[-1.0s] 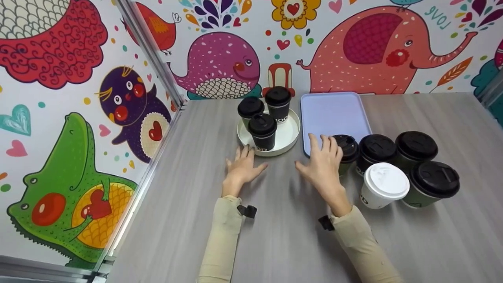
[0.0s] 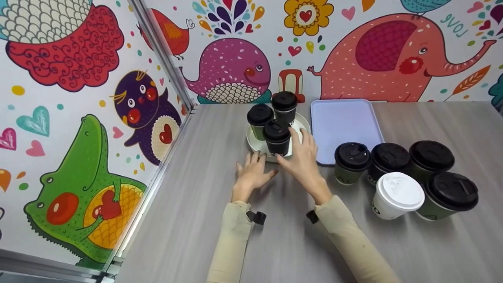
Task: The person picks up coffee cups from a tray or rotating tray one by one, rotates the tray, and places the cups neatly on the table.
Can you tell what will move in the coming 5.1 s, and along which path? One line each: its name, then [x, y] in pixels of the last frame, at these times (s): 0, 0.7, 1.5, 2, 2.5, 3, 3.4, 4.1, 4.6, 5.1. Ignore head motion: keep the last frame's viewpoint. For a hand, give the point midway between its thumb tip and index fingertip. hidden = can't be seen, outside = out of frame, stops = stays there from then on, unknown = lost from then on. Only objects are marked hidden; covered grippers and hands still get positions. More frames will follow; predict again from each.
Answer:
black paper coffee cup with black lid: [277, 137] [276, 135] [313, 177] [336, 191] [344, 193] [350, 193] stops
green paper coffee cup with black lid: [259, 121] [259, 121] [259, 121] [259, 121] [259, 121] [260, 128] [261, 129] [263, 133] [263, 132] [277, 136]
black paper coffee cup with black lid: [284, 108] [284, 108] [284, 108] [284, 108] [284, 108] [275, 109] [270, 111] [260, 114] stops
right hand: [282, 145] [271, 135] [310, 174] [334, 190] [344, 191] [325, 197] [299, 195] [266, 132] [263, 128] [279, 132]

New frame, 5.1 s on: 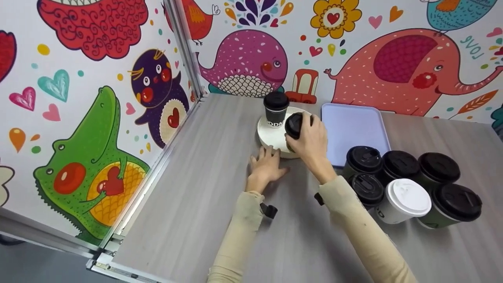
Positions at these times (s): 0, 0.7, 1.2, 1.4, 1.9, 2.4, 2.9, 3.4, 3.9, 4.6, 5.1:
green paper coffee cup with black lid: [296, 130] [314, 154] [315, 159] [315, 159] [319, 158] [327, 158] stops
black paper coffee cup with black lid: [276, 109] [276, 109] [276, 109] [276, 109] [276, 109] [271, 114] [270, 122] [272, 128] [271, 127] [288, 134] [317, 182]
right hand: [295, 128] [315, 148] [317, 153] [317, 155] [319, 155] [304, 156] [295, 153] [280, 136] [269, 125] [288, 136] [316, 186]

